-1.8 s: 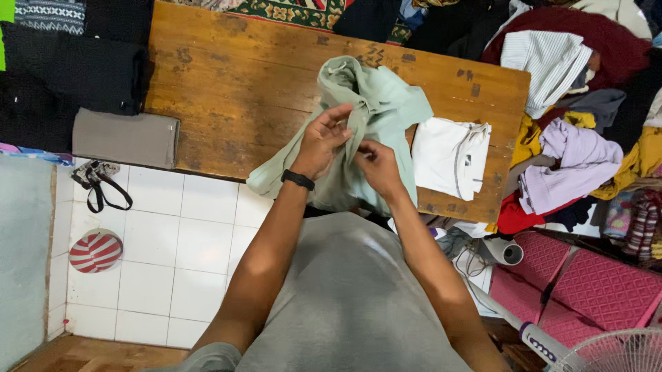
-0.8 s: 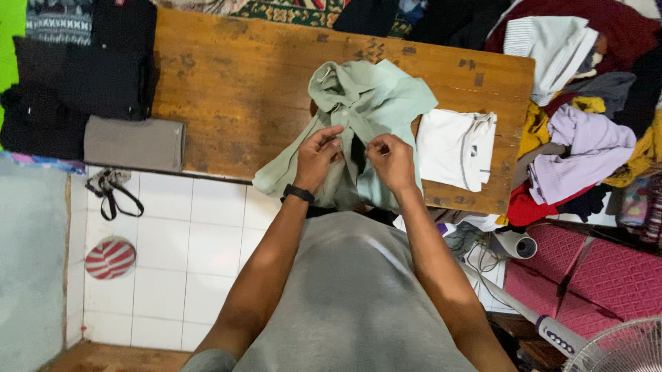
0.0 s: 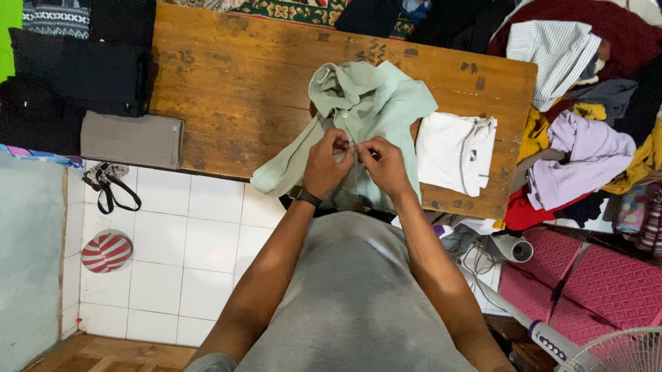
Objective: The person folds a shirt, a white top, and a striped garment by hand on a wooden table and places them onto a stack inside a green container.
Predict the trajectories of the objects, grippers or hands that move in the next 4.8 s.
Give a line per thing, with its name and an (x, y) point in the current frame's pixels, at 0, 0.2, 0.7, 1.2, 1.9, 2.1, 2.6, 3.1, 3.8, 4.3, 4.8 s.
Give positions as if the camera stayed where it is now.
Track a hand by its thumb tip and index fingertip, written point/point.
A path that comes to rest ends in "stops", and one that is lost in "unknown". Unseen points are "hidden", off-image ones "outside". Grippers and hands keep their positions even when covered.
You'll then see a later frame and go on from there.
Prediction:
pale green button-up shirt: (357, 129) (356, 129) (354, 130) (348, 129) (344, 135) (343, 135) (344, 136) (347, 139) (357, 131) stops
left hand: (353, 147)/(346, 136) (346, 150)/(346, 147) (353, 142)/(351, 132) (350, 149)/(351, 142) (352, 153)/(355, 148) (351, 157)/(354, 152) (351, 157)/(357, 153) (354, 161)/(357, 157) (358, 142)/(359, 138) (360, 141)/(363, 137) (350, 133)/(353, 126)
right hand: (359, 148)/(358, 149) (365, 146)/(364, 149) (363, 141)/(357, 135) (359, 150)/(360, 143) (352, 153)/(347, 134) (353, 162)/(347, 146) (367, 160)/(353, 152) (366, 169)/(355, 159) (363, 147)/(370, 155) (365, 149)/(369, 150) (360, 139)/(375, 138)

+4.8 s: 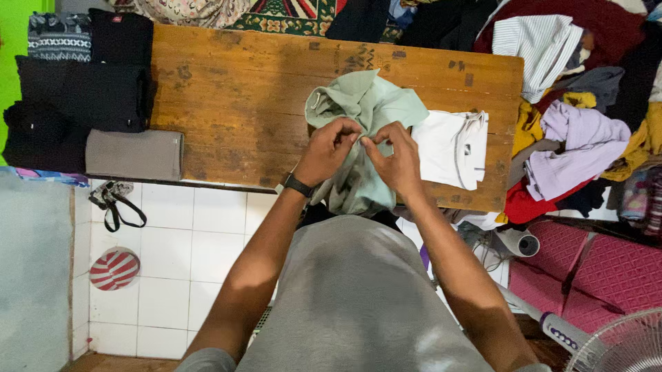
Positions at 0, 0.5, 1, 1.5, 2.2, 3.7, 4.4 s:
left hand: (354, 137)/(356, 131) (335, 155)/(336, 149) (349, 172)/(343, 173) (358, 172)/(347, 177) (353, 174)/(350, 173) (351, 170)/(351, 170) (355, 172)/(355, 168)
right hand: (364, 142)/(379, 141) (361, 162)/(360, 161) (365, 159)/(363, 156) (368, 166)/(371, 163) (363, 168)/(366, 170) (359, 173)/(364, 172) (361, 168)/(362, 166)

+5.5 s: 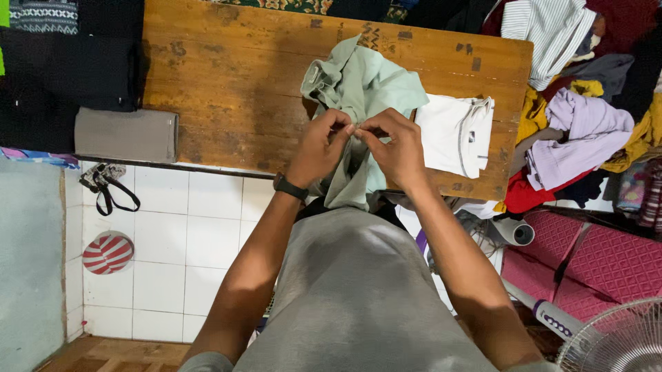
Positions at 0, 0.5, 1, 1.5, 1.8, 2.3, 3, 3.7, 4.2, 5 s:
pale green button-up shirt: (359, 114) (357, 112) (361, 112) (369, 110) (372, 108) (376, 106) (366, 102) stops
left hand: (352, 128)/(349, 126) (347, 129)/(344, 129) (341, 129)/(340, 121) (345, 132)/(346, 126) (346, 128)/(346, 121) (341, 122)/(338, 119) (345, 129)/(338, 132) (346, 133)/(344, 131) (351, 132)/(351, 128) (341, 149)/(339, 146)
right hand: (358, 131)/(362, 127) (354, 132)/(352, 126) (351, 135)/(349, 130) (347, 134)/(356, 134) (350, 130)/(352, 129) (347, 132)/(350, 127) (350, 131)/(358, 126) (355, 125)/(364, 126) (358, 127)/(368, 129) (369, 141)/(380, 138)

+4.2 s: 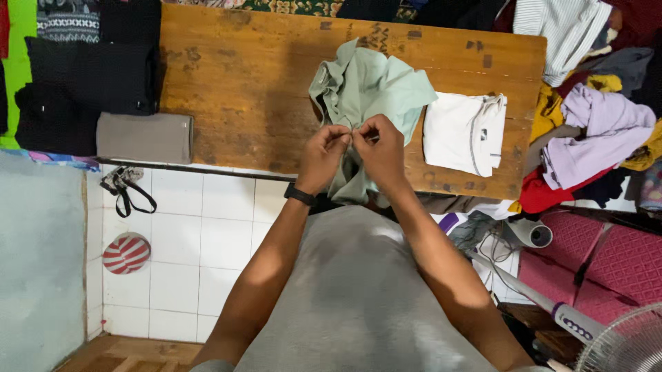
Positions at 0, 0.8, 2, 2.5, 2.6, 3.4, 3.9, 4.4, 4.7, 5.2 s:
pale green button-up shirt: (366, 109) (366, 110) (361, 118) (361, 116) (361, 117) (361, 116) (361, 115) (353, 119) (354, 120) (359, 118)
left hand: (348, 137)/(349, 133) (339, 153)/(337, 151) (349, 168)/(350, 167) (340, 163)/(335, 162) (341, 163)/(336, 161) (337, 161)/(337, 160) (342, 156)/(341, 156) (343, 149)/(338, 149) (344, 149)/(341, 150) (346, 146)/(343, 148)
right hand: (355, 132)/(364, 134) (366, 147)/(377, 144) (357, 169)/(356, 163) (359, 169)/(358, 161) (353, 169)/(351, 162) (346, 165)/(355, 164) (342, 159)/(358, 161) (343, 152)/(353, 142) (350, 157)/(351, 144) (352, 145)/(356, 138)

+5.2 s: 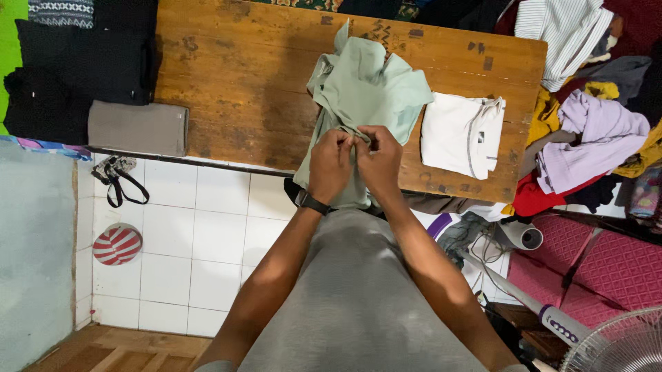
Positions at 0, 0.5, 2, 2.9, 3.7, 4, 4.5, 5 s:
pale green button-up shirt: (364, 109) (365, 105) (360, 114) (361, 115) (336, 119) (335, 120) (333, 116) (333, 114)
left hand: (351, 138)/(347, 139) (340, 128)/(339, 112) (342, 161)/(345, 165) (338, 171)/(341, 162) (328, 184)/(327, 179) (323, 181)/(326, 179) (321, 171)/(321, 168) (320, 161)/(323, 155)
right hand: (356, 137)/(361, 129) (352, 152)/(358, 135) (359, 162)/(358, 142) (356, 171)/(360, 164) (337, 181)/(340, 163) (333, 179)/(340, 162) (332, 167)/(341, 154) (334, 161)/(343, 152)

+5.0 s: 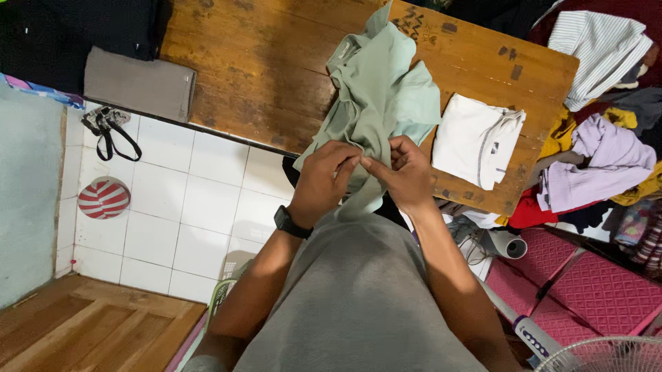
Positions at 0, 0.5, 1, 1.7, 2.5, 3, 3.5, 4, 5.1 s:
pale green button-up shirt: (375, 112) (379, 112) (377, 107) (381, 103) (377, 103) (379, 104) (370, 100) (371, 102) (353, 97)
left hand: (356, 157)/(359, 152) (351, 156)/(356, 149) (347, 147)/(345, 144) (351, 143)/(349, 142) (341, 140)/(343, 141) (342, 141)/(343, 142) (338, 131)/(340, 124) (348, 138)/(347, 132) (273, 35)/(262, 33)
right hand: (366, 160)/(376, 151) (358, 157)/(358, 150) (353, 146)/(354, 144) (355, 144)/(357, 140) (351, 143)/(357, 145) (349, 144)/(364, 144) (359, 133)/(358, 130) (368, 135)/(369, 137) (457, 45)/(458, 35)

